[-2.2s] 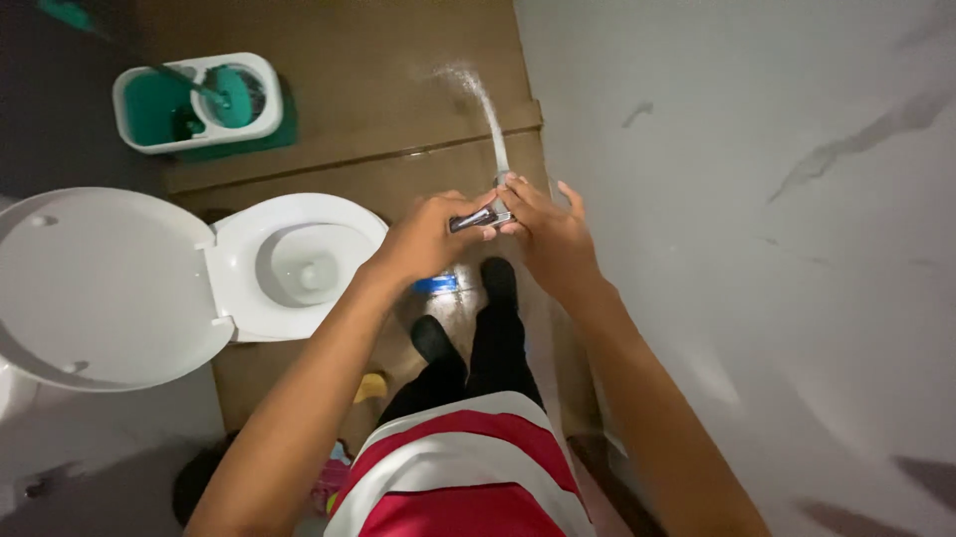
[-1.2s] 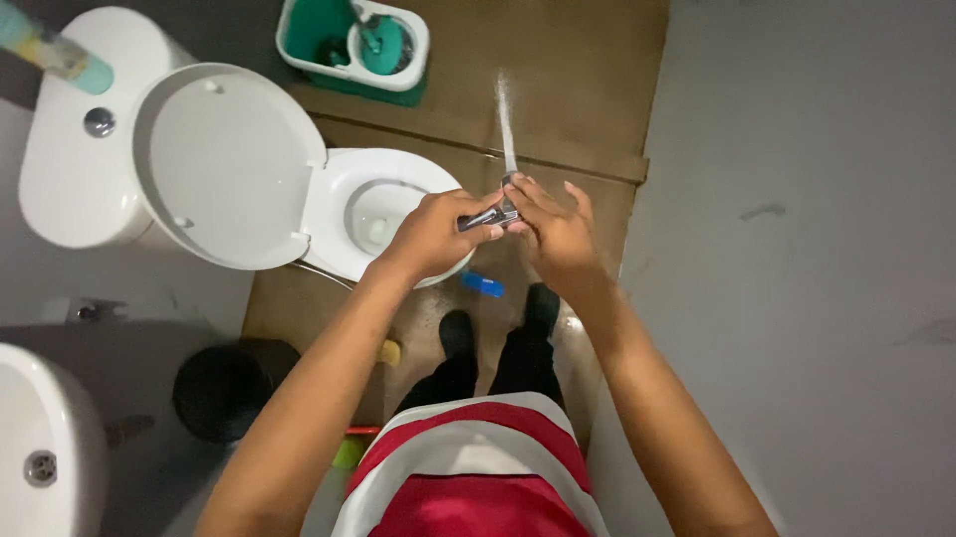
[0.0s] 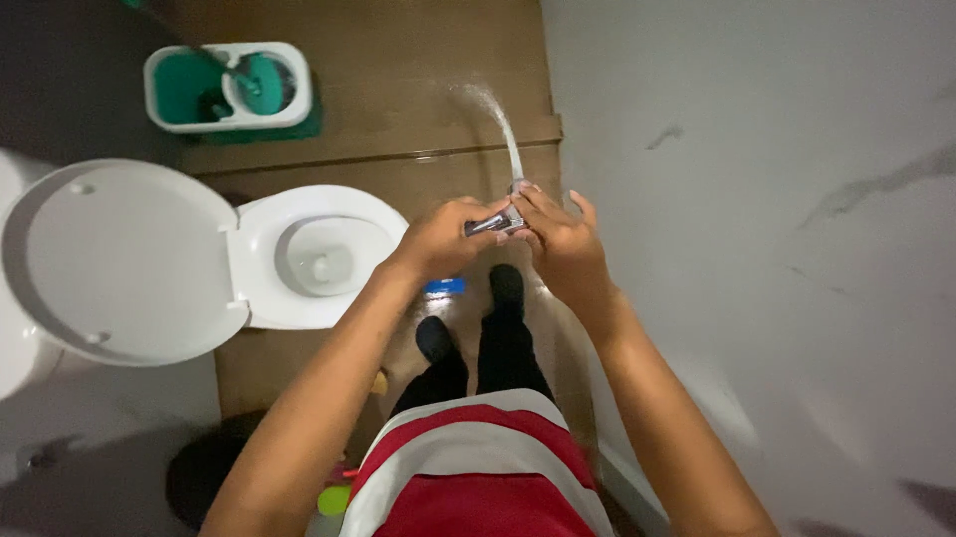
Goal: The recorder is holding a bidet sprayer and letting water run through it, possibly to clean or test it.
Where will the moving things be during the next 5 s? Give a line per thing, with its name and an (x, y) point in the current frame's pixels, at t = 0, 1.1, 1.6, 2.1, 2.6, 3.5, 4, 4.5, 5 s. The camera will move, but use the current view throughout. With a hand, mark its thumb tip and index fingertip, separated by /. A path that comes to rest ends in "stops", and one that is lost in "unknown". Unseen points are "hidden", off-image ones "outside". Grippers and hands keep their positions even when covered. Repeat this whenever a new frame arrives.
chrome bidet sprayer: (503, 219) (375, 232) (395, 221) (500, 215) (538, 218) (404, 200) (330, 210) (381, 147) (402, 143)
left hand: (503, 240)/(511, 204) (382, 252)/(372, 211) (400, 242)/(395, 199) (498, 235)/(509, 198) (529, 232)/(545, 203) (401, 227)/(404, 176) (343, 232)/(323, 191) (396, 172)/(370, 124) (416, 169)/(388, 119)
right hand: (518, 232)/(516, 197) (402, 236)/(376, 203) (422, 227)/(401, 193) (520, 229)/(513, 191) (556, 232)/(552, 198) (441, 204)/(410, 170) (357, 209)/(328, 179) (412, 149)/(378, 114) (441, 136)/(394, 110)

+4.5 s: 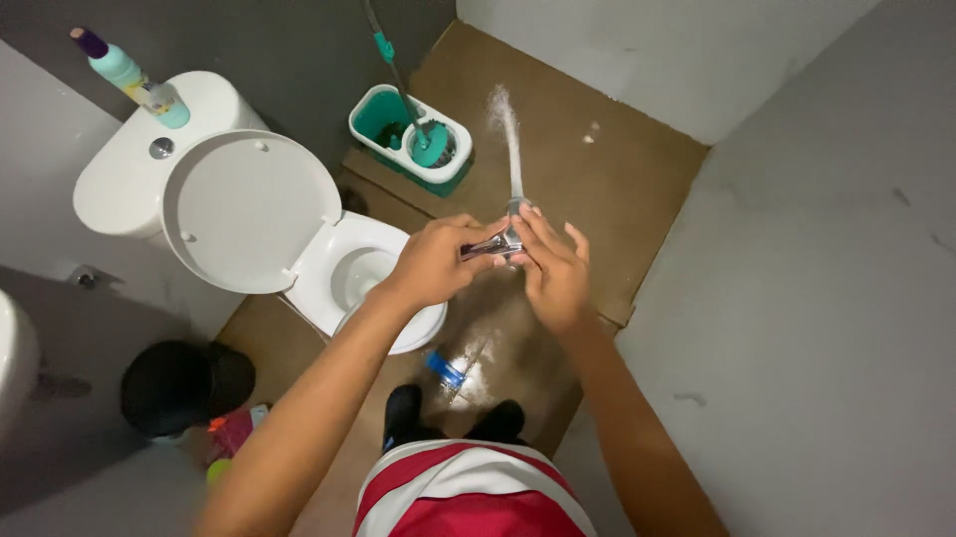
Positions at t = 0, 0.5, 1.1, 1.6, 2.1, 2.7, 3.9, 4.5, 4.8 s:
chrome bidet sprayer: (502, 242) (518, 249) (513, 247) (539, 256) (527, 260) (563, 270) (630, 330) (559, 262) (533, 234)
left hand: (499, 265)/(507, 223) (514, 273)/(521, 229) (505, 272)/(516, 229) (529, 277)/(547, 238) (517, 283)/(532, 245) (556, 296)/(574, 254) (614, 352)/(642, 322) (549, 283)/(569, 246) (522, 259)/(541, 214)
right hand: (522, 257)/(516, 220) (548, 262)/(529, 225) (540, 266)/(527, 224) (572, 284)/(559, 238) (558, 285)/(544, 243) (591, 300)/(587, 252) (642, 360)/(651, 325) (585, 289)/(580, 246) (561, 257)/(550, 215)

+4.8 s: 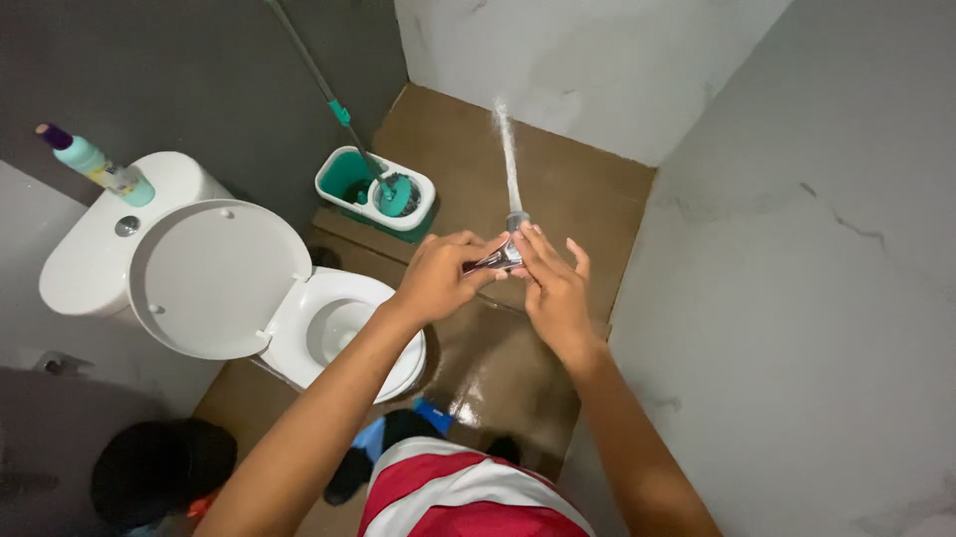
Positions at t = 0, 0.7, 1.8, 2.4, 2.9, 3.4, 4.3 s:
chrome bidet sprayer: (505, 255) (429, 245) (519, 278) (448, 266) (392, 247) (396, 245) (526, 285)
left hand: (499, 278)/(509, 235) (429, 268)/(426, 228) (506, 298)/(526, 262) (441, 285)/(452, 249) (384, 270)/(390, 231) (392, 268)/(396, 230) (517, 303)/(535, 269)
right hand: (535, 273)/(518, 235) (457, 257)/(436, 223) (532, 296)/(538, 264) (465, 283)/(462, 251) (416, 263)/(403, 229) (417, 260)/(406, 228) (536, 306)/(543, 272)

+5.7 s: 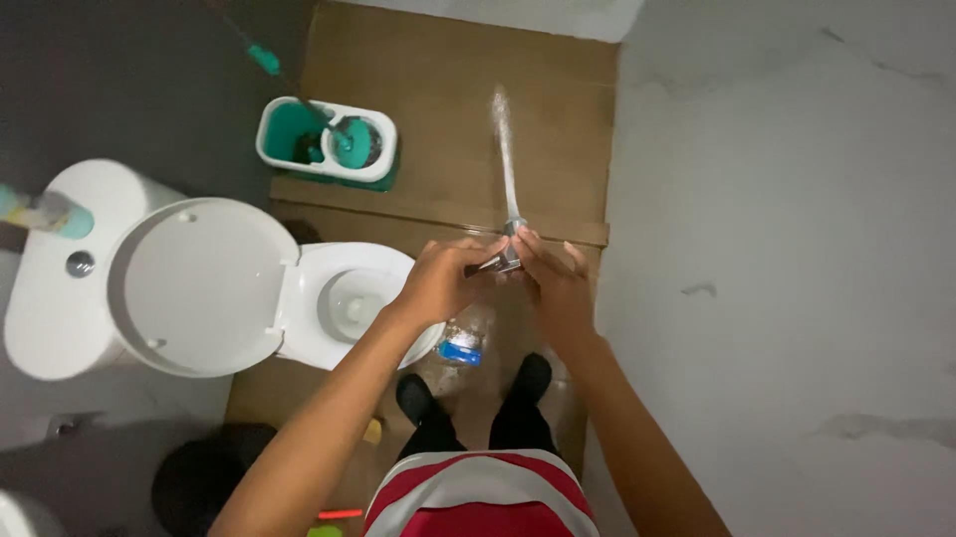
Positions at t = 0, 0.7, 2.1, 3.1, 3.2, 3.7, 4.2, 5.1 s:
chrome bidet sprayer: (505, 258) (417, 276) (593, 436) (414, 426) (438, 429) (556, 486) (528, 461) (424, 350)
left hand: (496, 280)/(511, 238) (414, 294)/(417, 255) (581, 467)/(602, 424) (406, 460)/(416, 413) (428, 464)/(437, 414) (545, 525)/(563, 475) (514, 498)/(532, 451) (417, 377)/(422, 334)
right hand: (521, 275)/(517, 240) (440, 288)/(427, 252) (601, 449)/(608, 417) (444, 433)/(423, 405) (466, 439)/(449, 409) (575, 503)/(577, 467) (542, 472)/(545, 439) (444, 360)/(429, 329)

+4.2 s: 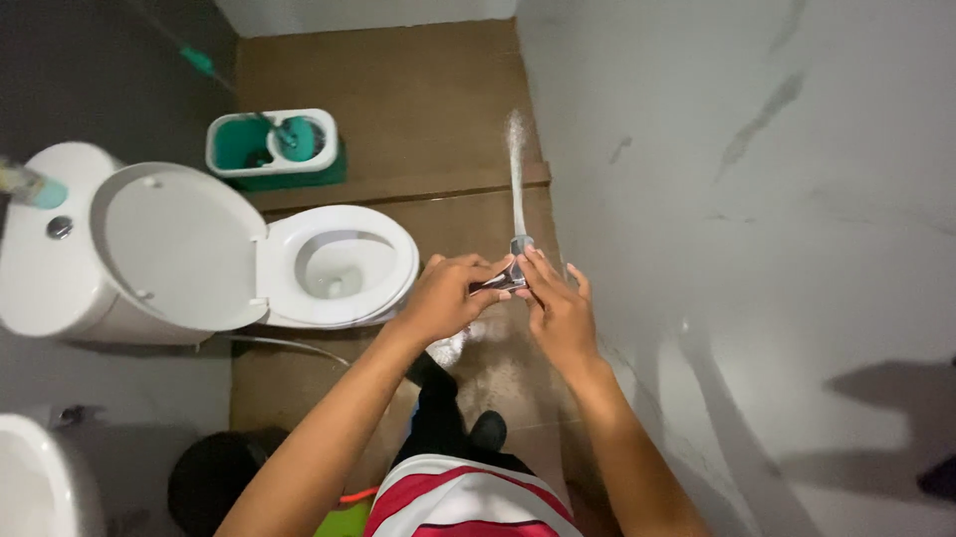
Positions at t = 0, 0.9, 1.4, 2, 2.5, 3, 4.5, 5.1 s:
chrome bidet sprayer: (511, 276) (404, 215) (379, 182) (402, 166) (445, 172) (494, 179) (420, 197) (492, 191)
left hand: (506, 300)/(512, 261) (403, 235)/(399, 200) (380, 200)/(376, 165) (403, 187)/(398, 152) (445, 186)/(443, 155) (491, 195)/(494, 167) (422, 214)/(416, 185) (490, 206)/(494, 177)
right hand: (526, 292)/(521, 257) (423, 226)/(405, 196) (403, 193)/(381, 163) (437, 180)/(404, 146) (465, 182)/(450, 153) (508, 192)/(503, 165) (438, 207)/(424, 183) (507, 201)/(501, 178)

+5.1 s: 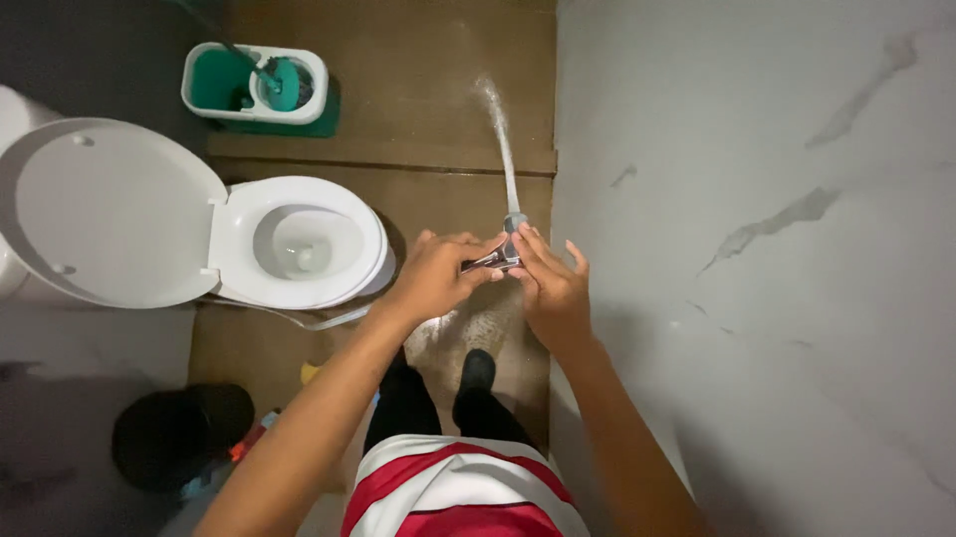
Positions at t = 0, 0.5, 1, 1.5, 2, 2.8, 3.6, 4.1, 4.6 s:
chrome bidet sprayer: (503, 255) (533, 277) (521, 289) (423, 262) (341, 231) (356, 134) (342, 123) (366, 100) (460, 112)
left hand: (499, 278)/(507, 240) (524, 302)/(537, 266) (508, 311)/(526, 273) (413, 288)/(423, 243) (338, 262)/(334, 216) (362, 165)/(341, 118) (352, 152)/(332, 111) (366, 133)/(356, 89) (451, 139)/(457, 91)
right hand: (519, 267)/(516, 237) (554, 298)/(551, 262) (535, 305)/(538, 270) (446, 278)/(435, 239) (386, 243)/(345, 204) (389, 144)/(355, 107) (376, 131)/(339, 94) (417, 121)/(370, 70) (490, 134)/(475, 89)

